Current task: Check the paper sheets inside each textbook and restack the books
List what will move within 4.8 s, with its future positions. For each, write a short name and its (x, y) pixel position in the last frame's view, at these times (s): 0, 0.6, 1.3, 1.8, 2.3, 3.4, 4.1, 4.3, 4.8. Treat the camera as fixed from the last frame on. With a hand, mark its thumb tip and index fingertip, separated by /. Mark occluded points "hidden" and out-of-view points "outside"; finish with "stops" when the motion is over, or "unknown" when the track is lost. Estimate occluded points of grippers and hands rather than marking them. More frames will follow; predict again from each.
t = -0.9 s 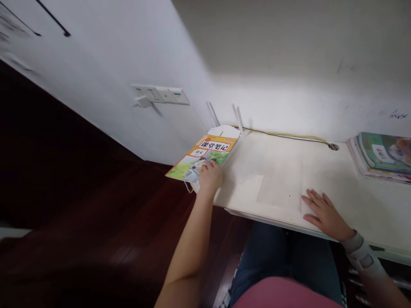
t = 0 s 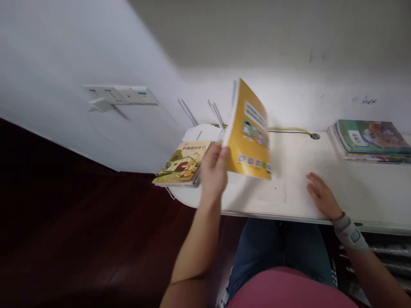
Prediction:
yellow textbook: (239, 169) (281, 175) (264, 172) (264, 171) (263, 171) (259, 172) (284, 191) stops
white paper sheets with writing: hidden hidden hidden hidden hidden hidden (266, 168) (274, 169) (269, 168)
right hand: (308, 189)/(305, 177) (320, 189)/(315, 178) (309, 191)/(307, 179) (280, 206)/(279, 190) (281, 205)/(280, 190) (279, 205)/(277, 189) (286, 193)/(282, 183) (302, 180)/(289, 175) (289, 176)/(279, 180)

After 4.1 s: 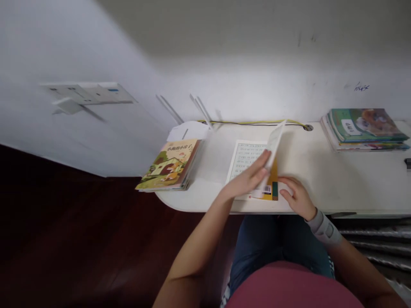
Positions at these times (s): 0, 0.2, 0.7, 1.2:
white paper sheets with writing: (257, 164) (266, 166) (261, 164) (260, 164)
left hand: (267, 168)/(270, 152) (285, 178)/(283, 157) (269, 179)/(267, 157) (276, 192)/(290, 179)
right hand: (280, 189)/(276, 179) (295, 175)/(282, 170) (281, 172)/(271, 176) (292, 181)/(289, 178)

